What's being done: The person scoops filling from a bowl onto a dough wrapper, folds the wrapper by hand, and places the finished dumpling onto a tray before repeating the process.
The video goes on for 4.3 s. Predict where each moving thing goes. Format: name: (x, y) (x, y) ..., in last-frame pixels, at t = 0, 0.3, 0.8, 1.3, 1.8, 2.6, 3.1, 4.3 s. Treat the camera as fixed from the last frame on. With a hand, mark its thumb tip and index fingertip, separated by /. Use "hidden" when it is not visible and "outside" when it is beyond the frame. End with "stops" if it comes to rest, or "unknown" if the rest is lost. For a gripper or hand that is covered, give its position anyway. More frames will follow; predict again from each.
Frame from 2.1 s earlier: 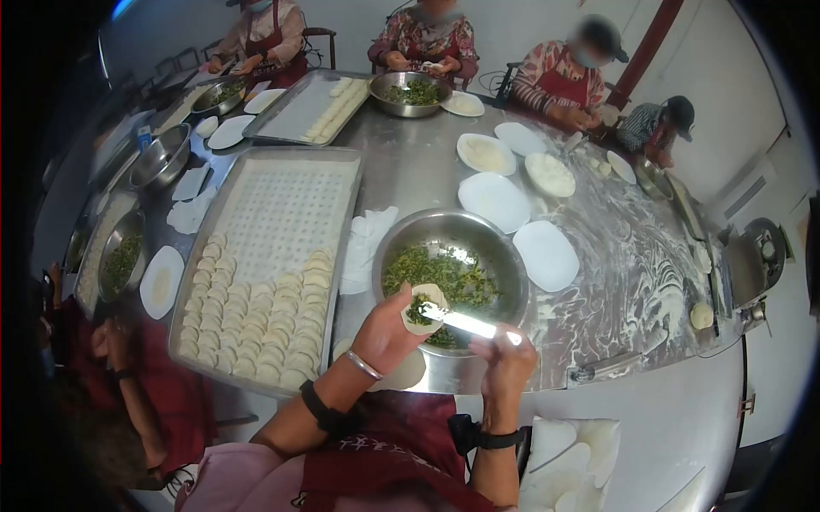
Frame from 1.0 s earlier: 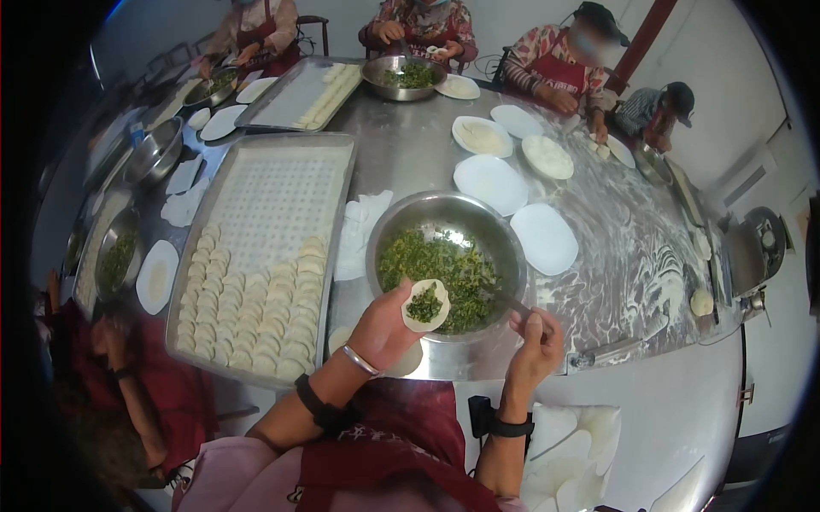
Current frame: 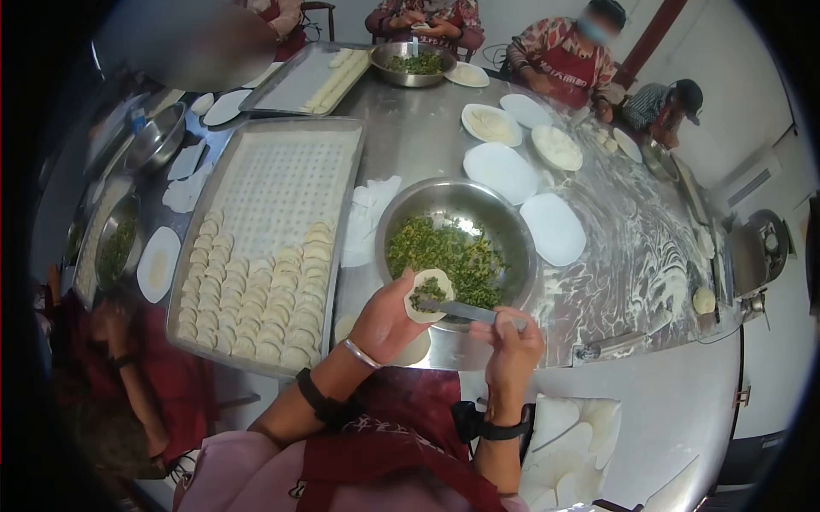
dough wrapper with green filling (dumpling): (429, 296) (426, 299) (409, 293) (426, 307) (437, 316) (442, 305) (429, 301) hidden
flat metal filling spatula: (466, 311) (472, 312) (492, 309) (460, 327) (460, 327) (460, 327) (460, 327) hidden
left hand: (408, 271)/(437, 272) (405, 273)/(438, 276) (383, 270)/(414, 269) (402, 281)/(437, 280) (441, 332)/(450, 305) (438, 318)/(442, 293) (430, 311)/(434, 286) unknown
right hand: (505, 313)/(499, 308) (507, 313)/(501, 309) (515, 314)/(510, 312) (450, 344)/(462, 322) (451, 326)/(456, 318) (461, 324)/(473, 301) (663, 423)/(671, 408) unknown

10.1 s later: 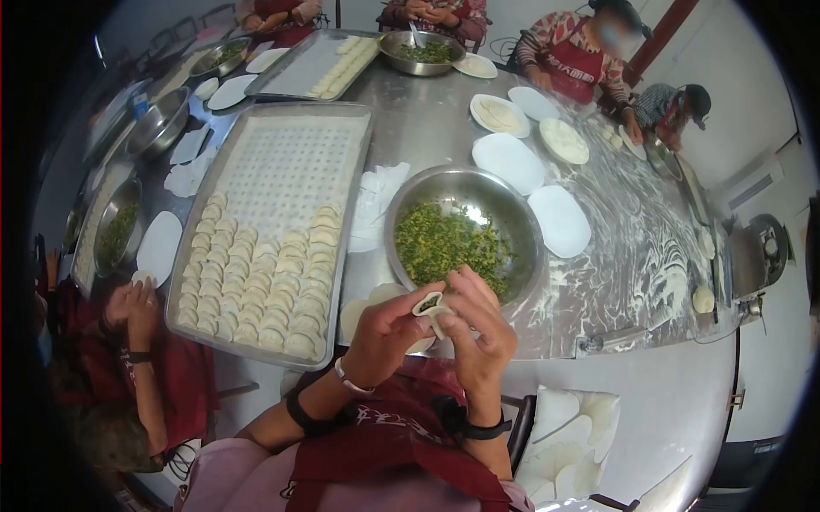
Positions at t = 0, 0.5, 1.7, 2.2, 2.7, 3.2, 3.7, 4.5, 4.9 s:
dough wrapper with green filling (dumpling): (430, 308) (426, 316) (424, 317) (429, 343) (419, 337) (409, 330) (413, 336) (409, 337) (411, 345)
left hand: (428, 321)/(441, 286) (429, 325)/(439, 289) (422, 335)/(429, 289) (417, 349)/(439, 316) (414, 350)/(428, 321) (413, 343)/(422, 311) (404, 333)/(426, 303) (397, 343)/(422, 302) (391, 333)/(433, 312)
right hand: (440, 317)/(446, 298) (432, 321)/(437, 307) (421, 324)/(425, 312) (410, 344)/(409, 321) (405, 335)/(408, 318) (408, 333)/(411, 303) (406, 334)/(415, 296) (420, 331)/(423, 319) (420, 339)/(422, 324)

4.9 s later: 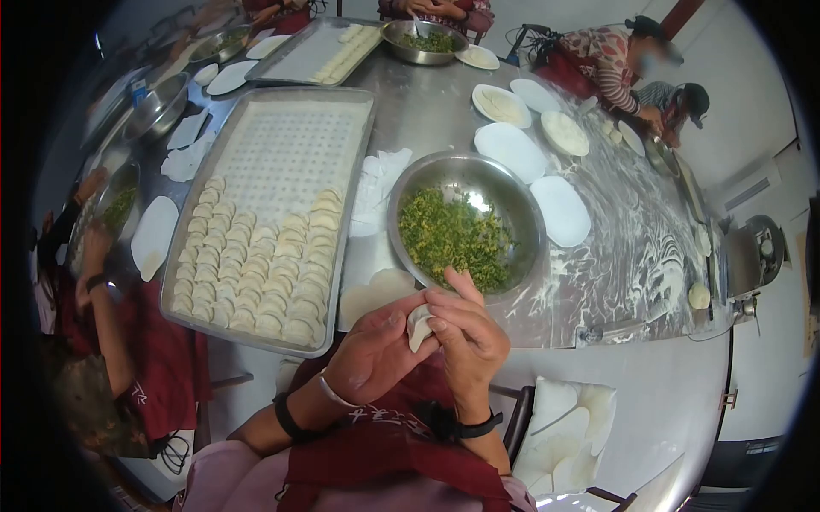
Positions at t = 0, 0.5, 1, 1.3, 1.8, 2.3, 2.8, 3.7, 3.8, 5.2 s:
dough wrapper with green filling (dumpling): (419, 326) (417, 349) (437, 331) (449, 345) (419, 357) (389, 369) (382, 376) (386, 370) (384, 375) (374, 324)
left hand: (400, 313)/(441, 293) (399, 319)/(437, 318) (404, 338)/(444, 340) (428, 347)/(464, 352) (416, 369)/(427, 331) (388, 371)/(400, 344) (384, 378)/(399, 362) (384, 375)/(397, 358) (384, 376)/(398, 357) (355, 318)/(382, 311)
right hand: (428, 321)/(430, 305) (421, 346)/(419, 330) (405, 365)/(409, 360) (422, 373)/(422, 366) (419, 355)/(421, 341) (384, 360)/(384, 352) (377, 367)/(377, 360) (372, 373)/(372, 353) (373, 376)/(371, 357) (364, 330)/(368, 296)

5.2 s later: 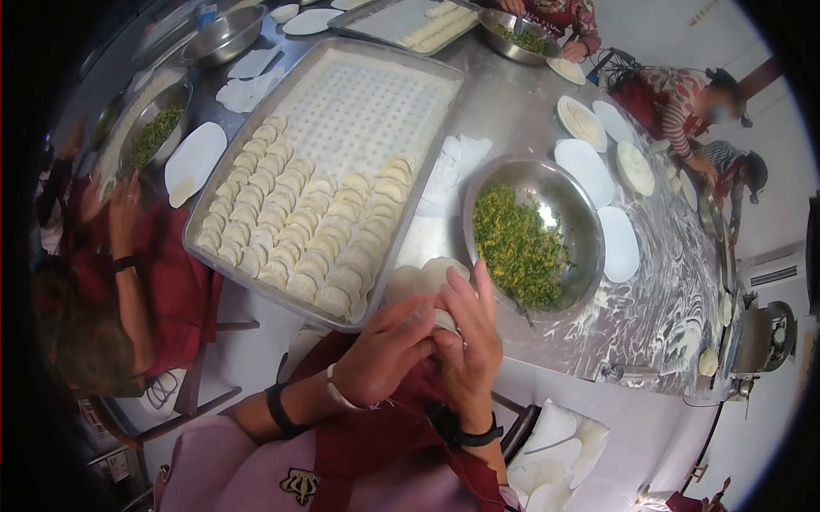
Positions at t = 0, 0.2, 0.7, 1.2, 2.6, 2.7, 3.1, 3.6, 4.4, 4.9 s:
dough wrapper with green filling (dumpling): (443, 321) (447, 319) (455, 314) (460, 322) (454, 340) (457, 338) hidden hidden (374, 261) (324, 149)
left hand: (427, 311)/(454, 308) (434, 297)/(456, 300) (447, 309)/(468, 288) (429, 298)/(473, 294) (437, 312)/(468, 320) (438, 312)/(469, 327) (432, 308)/(467, 326) (429, 303)/(463, 308) (377, 270)/(391, 244) (326, 155)/(336, 134)
right hand: (431, 325)/(442, 289) (427, 307)/(437, 280) (457, 317)/(473, 296) (462, 321)/(470, 303) (451, 327)/(450, 316) (448, 329)/(448, 318) (438, 337)/(439, 313) (429, 333)/(441, 301) (476, 337)/(479, 320) (496, 336)/(492, 326)

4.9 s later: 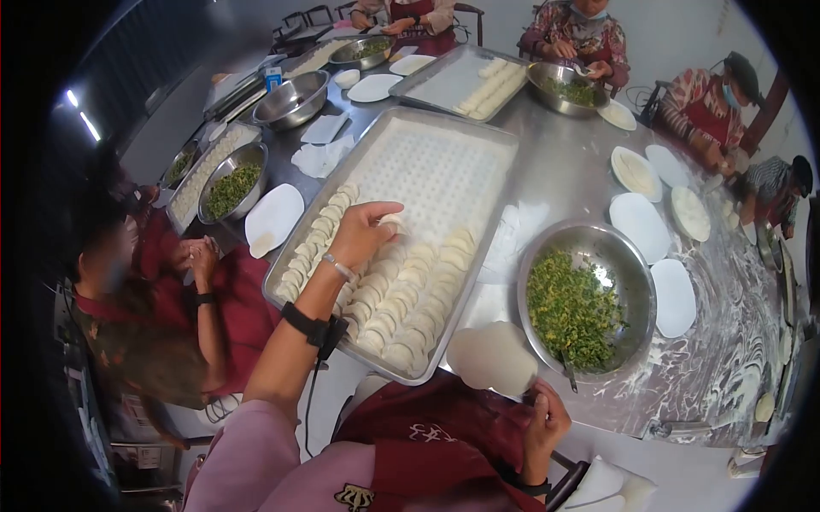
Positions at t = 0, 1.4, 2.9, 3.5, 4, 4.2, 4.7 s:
dough wrapper with green filling (dumpling): (391, 224) (404, 241) stops
flat metal filling spatula: (569, 374) (569, 374) (569, 374) (564, 368) (618, 342) (620, 330) (594, 313)
round dough wrapper: (507, 366) (507, 366) (498, 388) (508, 393) (507, 375) (507, 363) (508, 341)
left hand: (393, 229)/(401, 210) (392, 242)/(410, 231) (488, 379)/(512, 371) (520, 404)/(529, 390) (521, 386)/(529, 373) (514, 369)/(529, 360) (503, 361)/(513, 336)
right hand: (542, 395)/(539, 386) (547, 395)/(541, 387) (508, 395)/(524, 372) (562, 392)/(573, 375) (623, 346)/(624, 342) (638, 323)/(638, 321) (612, 312)/(608, 311)

